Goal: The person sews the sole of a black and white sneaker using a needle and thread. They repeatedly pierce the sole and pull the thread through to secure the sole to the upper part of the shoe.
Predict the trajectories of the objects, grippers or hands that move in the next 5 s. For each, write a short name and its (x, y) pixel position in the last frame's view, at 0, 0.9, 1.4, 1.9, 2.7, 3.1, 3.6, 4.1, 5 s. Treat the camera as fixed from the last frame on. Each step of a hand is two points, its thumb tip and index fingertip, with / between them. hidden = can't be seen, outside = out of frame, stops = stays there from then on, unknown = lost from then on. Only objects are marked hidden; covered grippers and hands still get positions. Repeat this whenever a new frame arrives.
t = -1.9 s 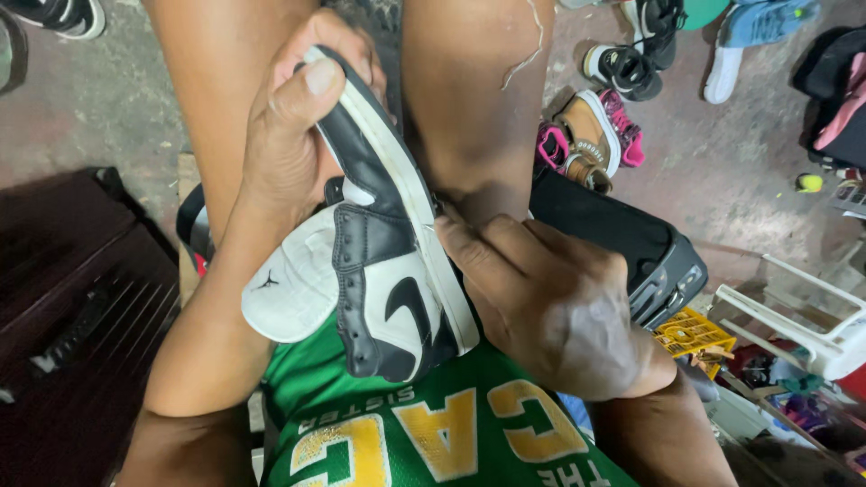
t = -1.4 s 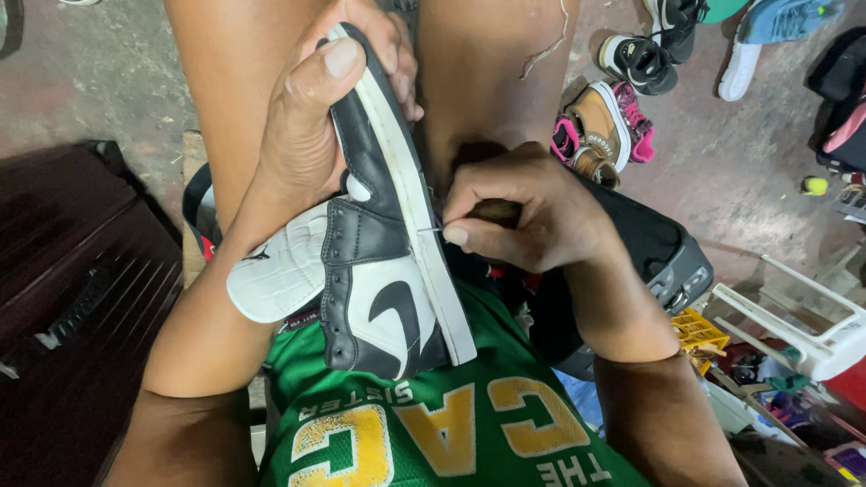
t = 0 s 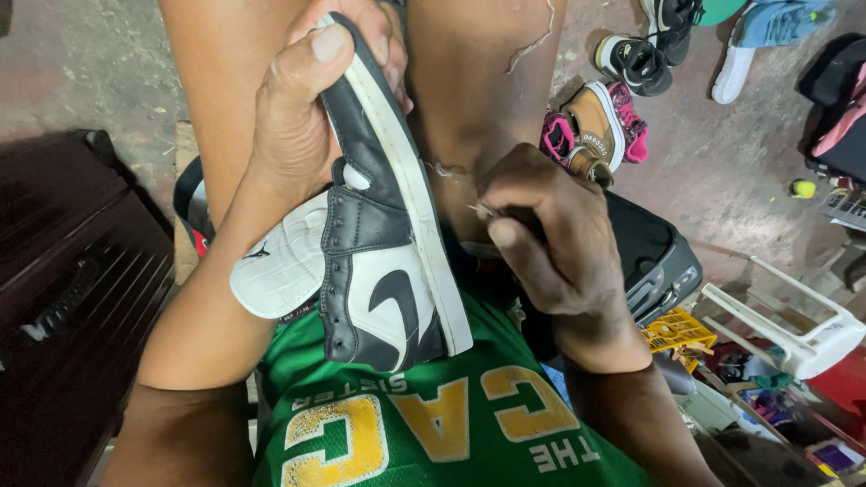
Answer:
black and white sneaker: (372, 216) (371, 215) (374, 214) (400, 149) (405, 179) (381, 211) (366, 243) (384, 217) (391, 152)
wooden-handled stitching awl: (507, 216) (478, 207) (470, 204) (492, 173) (498, 199) (518, 200) (453, 241) (569, 227) hidden
thin white thread: (453, 176) hidden hidden hidden hidden (455, 177) (470, 189) (486, 201) hidden
left hand: (331, 38)/(376, 69) (334, 44)/(368, 61) (302, 0)/(348, 27) (449, 61)/outside (401, 84)/outside (368, 111)/(351, 28) (355, 138)/(339, 53) (356, 109)/(337, 39) (356, 24)/outside
right hand: (480, 225)/(486, 203) (434, 226)/(445, 220) (431, 246)/(444, 212) (453, 177)/(469, 173) (447, 205)/(472, 173) (461, 193)/(482, 185) (414, 230)/(431, 231) (555, 216)/(552, 200) (506, 56)/(516, 63)

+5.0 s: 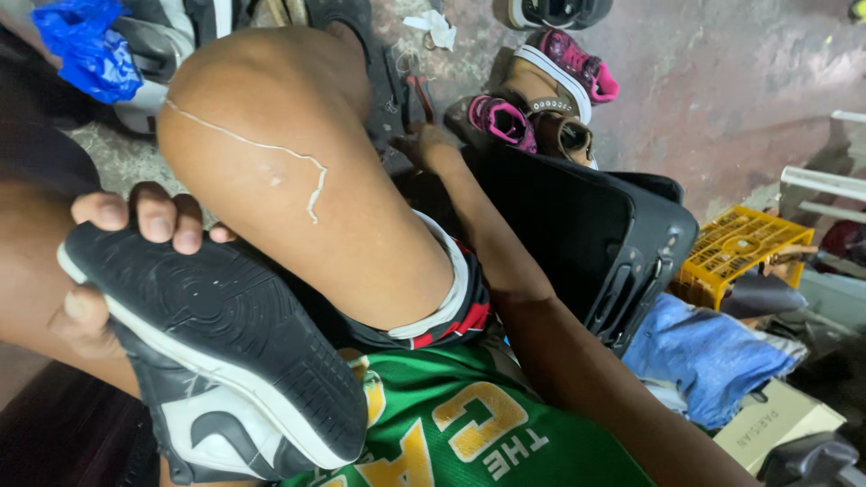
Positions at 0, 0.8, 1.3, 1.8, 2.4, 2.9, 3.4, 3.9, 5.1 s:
black and white sneaker: (223, 352) (140, 392) (114, 424) (116, 432) (50, 468) (36, 479) (38, 475) (64, 464) (87, 455)
wooden-handled stitching awl: hidden (218, 407) (198, 412) (179, 417) (182, 433) (130, 435) (110, 447) (169, 414) (144, 430)
left hand: (129, 292)/(150, 240) (29, 297)/(63, 231) (5, 323)/(28, 274) outside/(28, 282) outside outside outside (10, 400)/outside (11, 393)/(13, 302)
right hand: (375, 128)/(396, 120) (182, 402)/(163, 391) (184, 453)/(178, 439) (141, 412)/(123, 406) (169, 415)/(129, 406) (178, 425)/(94, 441) (165, 455)/(70, 453) (147, 421)/(144, 415) (115, 446)/(115, 408)

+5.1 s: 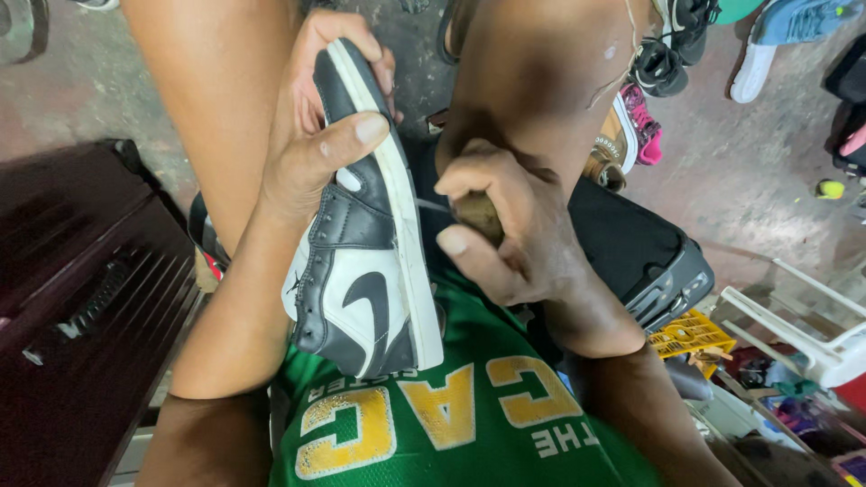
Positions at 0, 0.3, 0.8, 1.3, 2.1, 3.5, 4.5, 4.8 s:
black and white sneaker: (363, 223) (355, 220) (364, 218) (351, 220) (371, 208) (353, 224) (326, 233) (323, 234)
wooden-handled stitching awl: (471, 214) (436, 214) (434, 212) (457, 193) hidden (480, 189) (402, 216) (398, 217)
left hand: (379, 130)/(368, 59) (375, 128)/(365, 48) (384, 125)/(364, 59) (368, 125)/(377, 49) (382, 85)/(367, 41) (368, 106)/(363, 56) (314, 128)/(320, 50) (313, 133)/(314, 55)
right hand: (438, 217)/(446, 186) (452, 226)/(440, 205) (456, 232)/(430, 205) (418, 222)/(413, 216) (742, 228)/(643, 238) (426, 184)/(433, 175) (432, 224)/(393, 202) (422, 232)/(391, 203)

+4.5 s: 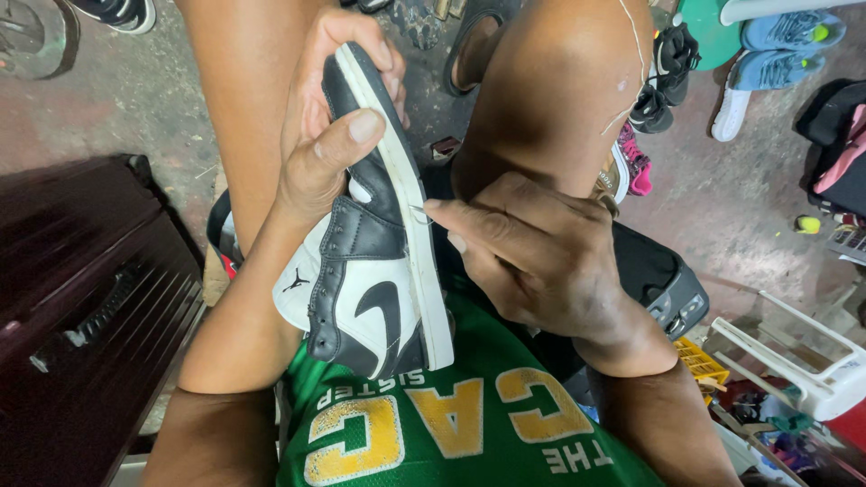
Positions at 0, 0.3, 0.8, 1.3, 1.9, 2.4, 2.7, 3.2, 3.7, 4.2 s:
black and white sneaker: (372, 230) (369, 231) (375, 241) (368, 236) (364, 231) (359, 237) (374, 239) (360, 233) (399, 215) (391, 241)
wooden-handled stitching awl: (444, 216) (441, 217) (451, 232) (483, 209) (430, 214) (427, 215) (434, 211) (465, 196) (483, 211) (500, 225)
left hand: (376, 127)/(376, 63) (375, 132)/(371, 67) (388, 145)/(381, 76) (376, 131)/(389, 80) (371, 134)/(374, 74) (370, 138)/(367, 71) (390, 143)/(375, 82) (376, 122)/(390, 73) (421, 100)/(407, 58) (395, 133)/(387, 92)
right hand: (470, 225)/(439, 201) (461, 233)/(437, 202) (461, 253)/(453, 223) (446, 219)/(438, 200) (459, 231)/(428, 205) (458, 229)/(428, 201) (461, 247)/(438, 214) (428, 210)/(426, 206) (629, 268)/(609, 255) (446, 231)/(464, 186)

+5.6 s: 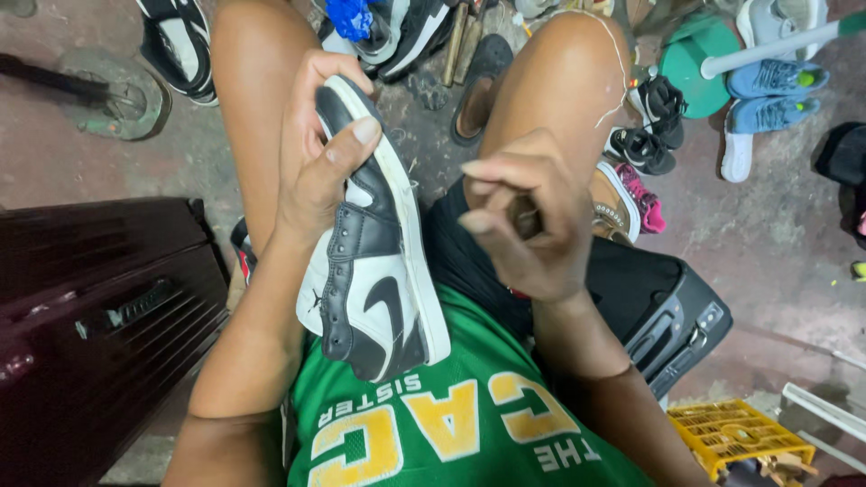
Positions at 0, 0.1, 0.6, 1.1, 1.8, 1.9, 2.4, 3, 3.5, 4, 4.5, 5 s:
black and white sneaker: (372, 237) (369, 242) (388, 254) (399, 255) (394, 254) (389, 254) (349, 217) (318, 178) (322, 174) (335, 184) (347, 189) (383, 196)
wooden-handled stitching awl: (521, 216) (492, 241) (477, 166) (498, 216) (536, 163) (529, 151) (488, 134) (429, 150) (373, 133) (384, 135) (425, 162) (473, 159)
thin white thread: hidden hidden hidden hidden hidden hidden hidden (362, 145) (373, 156) (383, 166) (394, 177) (440, 172)
left hand: (368, 129)/(358, 96) (371, 135)/(358, 103) (398, 151)/(381, 107) (383, 133)/(382, 102) (434, 192)/(403, 119) (435, 199)/(404, 123) (423, 193)/(332, 78) (290, 90)/(302, 62) (299, 83)/(305, 57) (339, 103)/(321, 70) (334, 109)/(348, 83) (395, 103)/(391, 81)
right hand: (466, 212)/(478, 190) (426, 229)/(442, 202) (480, 135)/(485, 138) (445, 206)/(461, 191) (523, 164)/(524, 154) (521, 150)/(512, 140) (458, 127)/(450, 115) (406, 145)/(388, 121) (393, 147)/(361, 115) (406, 161)/(384, 126) (401, 161)/(410, 177) (447, 146)/(453, 176)

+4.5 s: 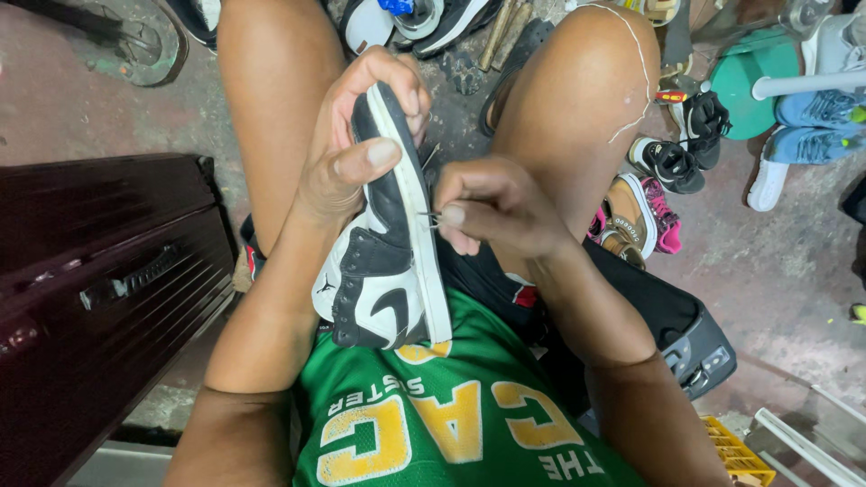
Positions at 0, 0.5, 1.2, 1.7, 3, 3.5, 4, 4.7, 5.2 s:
black and white sneaker: (386, 233) (418, 233) (368, 190) (370, 188) (416, 183) (472, 222) (513, 257) (497, 238) (440, 207)
wooden-handled stitching awl: (467, 210) (515, 207) (499, 148) (496, 137) (610, 118) (640, 106) (663, 146) (691, 195) (584, 187)
thin white thread: (433, 221) (478, 215) (458, 174) (440, 138) (515, 121) (579, 177) (584, 203) (590, 230) hidden
left hand: (385, 155)/(399, 116) (445, 143)/(442, 112) (378, 77)/(371, 57) (391, 85)/(386, 75) (495, 167)/(460, 95) (546, 203)/(534, 154) (566, 272)/(572, 213) (538, 246)/(523, 139) (466, 188)/(461, 104)
right hand: (443, 208)/(449, 220) (492, 193)/(490, 218) (446, 154)/(460, 78) (463, 143)/(479, 154) (552, 99)/(576, 84) (583, 93)/(593, 137) unknown

